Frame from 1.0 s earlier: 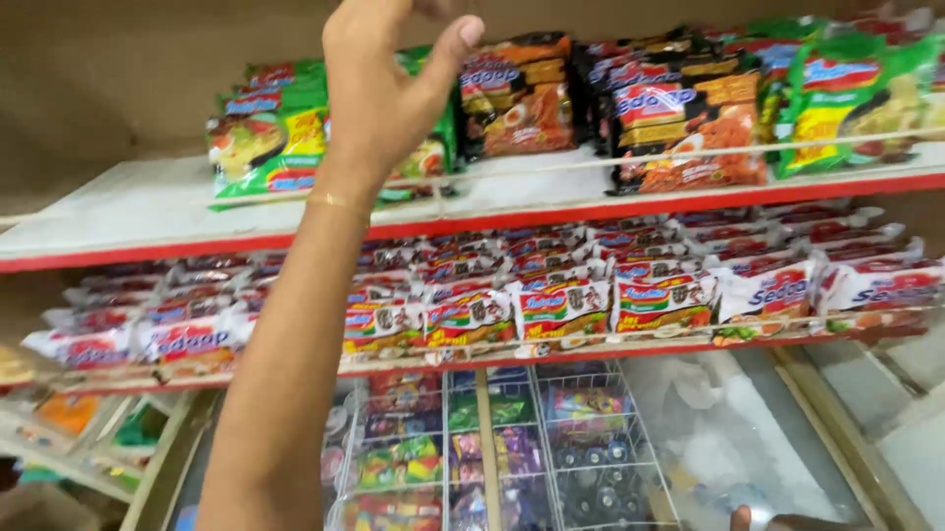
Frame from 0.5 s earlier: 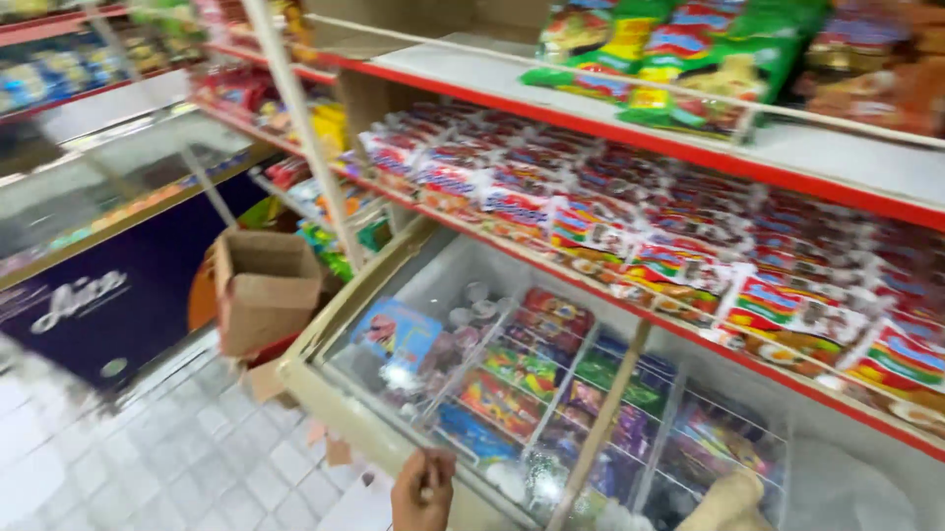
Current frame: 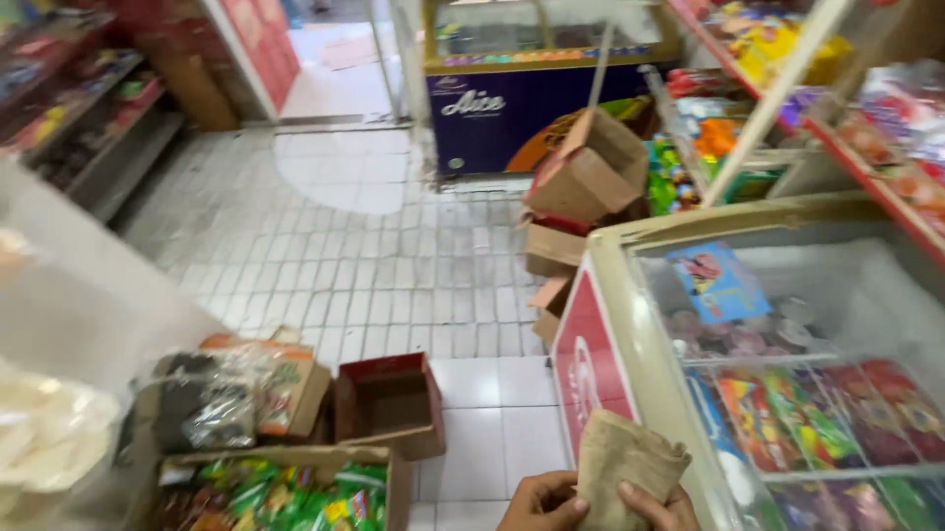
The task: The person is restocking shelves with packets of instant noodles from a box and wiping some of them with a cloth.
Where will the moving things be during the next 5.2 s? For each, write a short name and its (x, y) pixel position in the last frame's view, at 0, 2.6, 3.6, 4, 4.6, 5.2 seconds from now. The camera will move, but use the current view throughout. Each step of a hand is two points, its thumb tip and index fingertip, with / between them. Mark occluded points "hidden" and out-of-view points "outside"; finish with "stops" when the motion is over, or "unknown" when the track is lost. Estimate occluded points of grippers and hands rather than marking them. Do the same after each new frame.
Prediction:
beige wiping cloth: (628, 469) (366, 495) (412, 442) (355, 481) (510, 455) outside
black and orange Sedaap noodle packet: hidden outside (314, 462) (408, 437) (401, 481) (499, 509)
left hand: (581, 505)/(590, 484) outside (258, 474)/(310, 450) (346, 486)/(361, 482) (338, 468)/(383, 469) (476, 443)/(492, 457)
right hand: (621, 486)/(615, 458) (380, 497)/(366, 478) (411, 436)/(421, 425) (369, 503)/(369, 474) (508, 438)/(514, 434) outside/(572, 500)

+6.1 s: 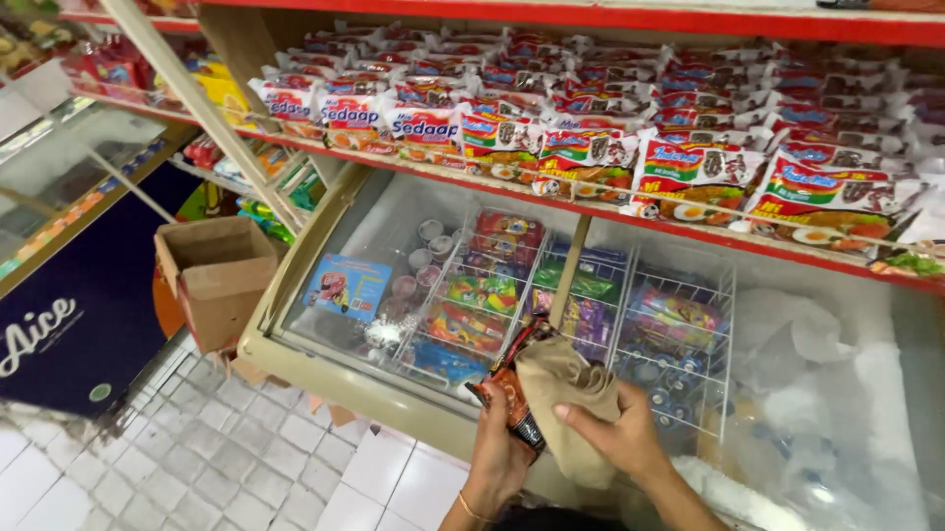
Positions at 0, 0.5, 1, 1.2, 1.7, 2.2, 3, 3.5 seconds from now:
beige wiping cloth: (569, 401) (629, 331) (649, 311) (680, 298) (643, 277) (631, 287) outside outside
black and orange Sedaap noodle packet: (511, 391) (516, 359) (570, 325) (586, 301) (584, 333) (565, 202) outside outside
left hand: (489, 381)/(531, 370) (489, 386)/(492, 385) (514, 310)/(544, 271) (508, 321)/(520, 249) (559, 335)/(587, 270) (556, 238)/(550, 228) outside outside
right hand: (564, 414)/(571, 395) (619, 326)/(636, 313) (631, 330)/(636, 308) (650, 313)/(662, 294) (621, 313)/(637, 294) (618, 307)/(626, 281) outside outside

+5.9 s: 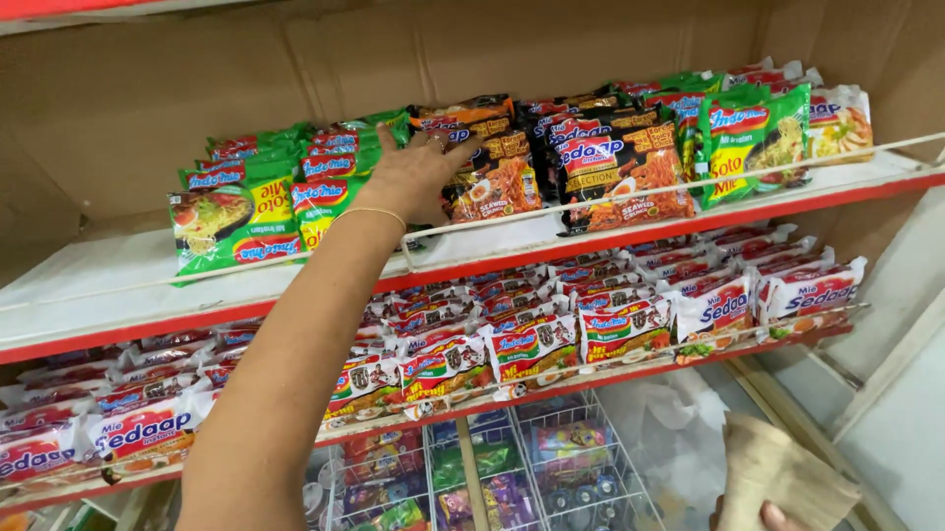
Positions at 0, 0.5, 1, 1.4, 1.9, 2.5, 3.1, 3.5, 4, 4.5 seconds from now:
beige wiping cloth: hidden hidden (746, 524) outside outside outside (520, 530) outside outside outside
black and orange Sedaap noodle packet: (487, 177) (488, 178) (476, 149) (502, 432) outside (486, 528) outside outside outside outside
left hand: (437, 224)/(477, 139) (466, 223)/(478, 133) (469, 177)/(449, 119) (454, 461)/(424, 416) outside (455, 523)/(456, 512) outside/(453, 524) outside/(450, 524) outside/(459, 527) outside

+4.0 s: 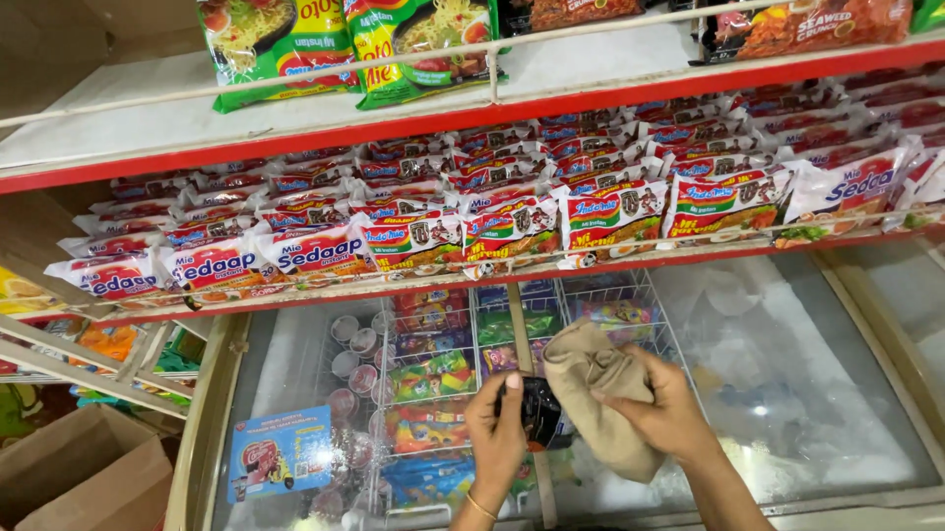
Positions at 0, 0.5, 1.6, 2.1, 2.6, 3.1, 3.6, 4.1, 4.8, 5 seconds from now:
beige wiping cloth: (602, 395) (580, 392) (576, 470) (554, 461) (638, 371) (655, 393) (647, 384) (669, 400) (714, 399) (674, 427)
black and orange Sedaap noodle packet: (537, 413) (531, 425) (540, 374) (536, 370) (543, 384) (536, 394) (567, 425) (573, 428) (557, 409) (555, 403)
left hand: (516, 383)/(528, 380) (493, 385)/(513, 393) (470, 332)/(508, 335) (477, 328)/(493, 312) (508, 387)/(502, 364) (510, 407)/(501, 379) (544, 427)/(536, 404) (485, 382)/(516, 398) (476, 380)/(502, 400) (482, 378)/(503, 407)
right hand: (602, 400)/(606, 359) (585, 402)/(586, 354) (587, 374)/(543, 387) (583, 415)/(575, 381) (598, 421)/(622, 379) (657, 406)/(664, 368) (639, 410)/(646, 377) (652, 409)/(662, 374) (715, 384)/(728, 362) (669, 429)/(676, 398)

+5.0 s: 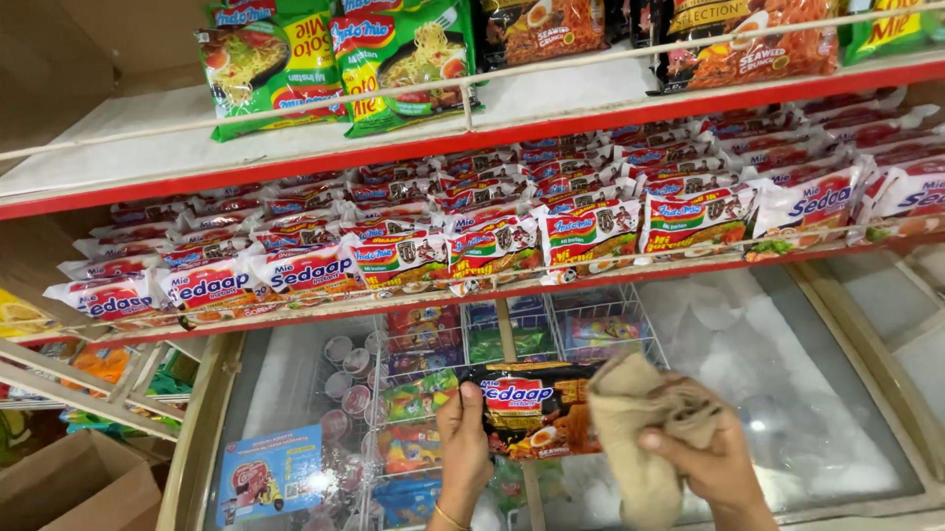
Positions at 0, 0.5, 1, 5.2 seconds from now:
beige wiping cloth: (650, 431) (701, 329) outside outside
black and orange Sedaap noodle packet: (537, 410) (515, 271) outside hidden
left hand: (466, 387)/(488, 415) (405, 245)/(439, 272) outside outside
right hand: (645, 433)/(651, 402) (713, 338)/(688, 262) outside outside

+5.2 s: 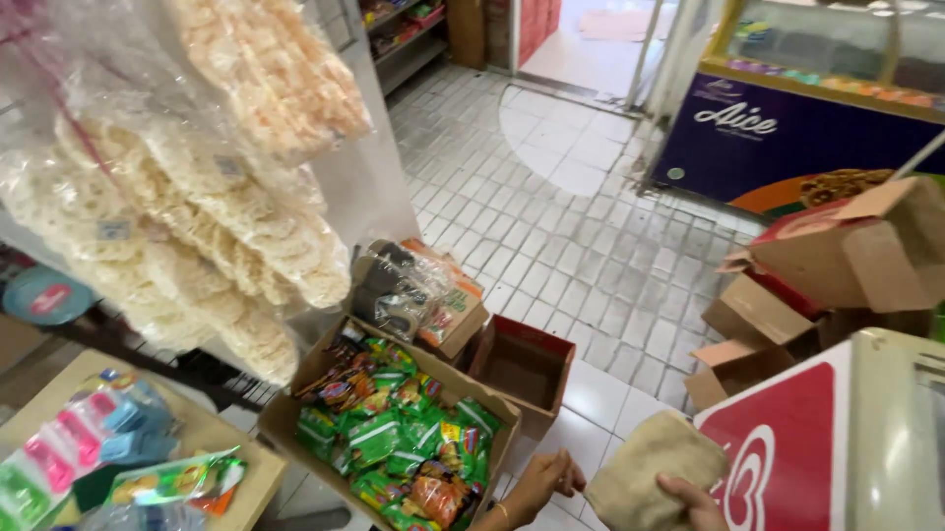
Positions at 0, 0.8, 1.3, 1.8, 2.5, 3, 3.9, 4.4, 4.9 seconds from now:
beige wiping cloth: (653, 475) (586, 498) (553, 484) (479, 441) (390, 388) (462, 420) (687, 522) outside outside
black and orange Sedaap noodle packet: (337, 383) (337, 383) (337, 383) (337, 383) (377, 386) (444, 404) (707, 456) outside outside
left hand: (564, 449)/(563, 488) outside outside/(508, 529) (389, 381)/(376, 366) (368, 396)/(368, 388) (430, 404)/(424, 403) (681, 435)/(705, 444) (840, 522)/outside outside
right hand: (668, 483)/(665, 461) (583, 489)/(582, 475) (557, 490)/(552, 474) unknown

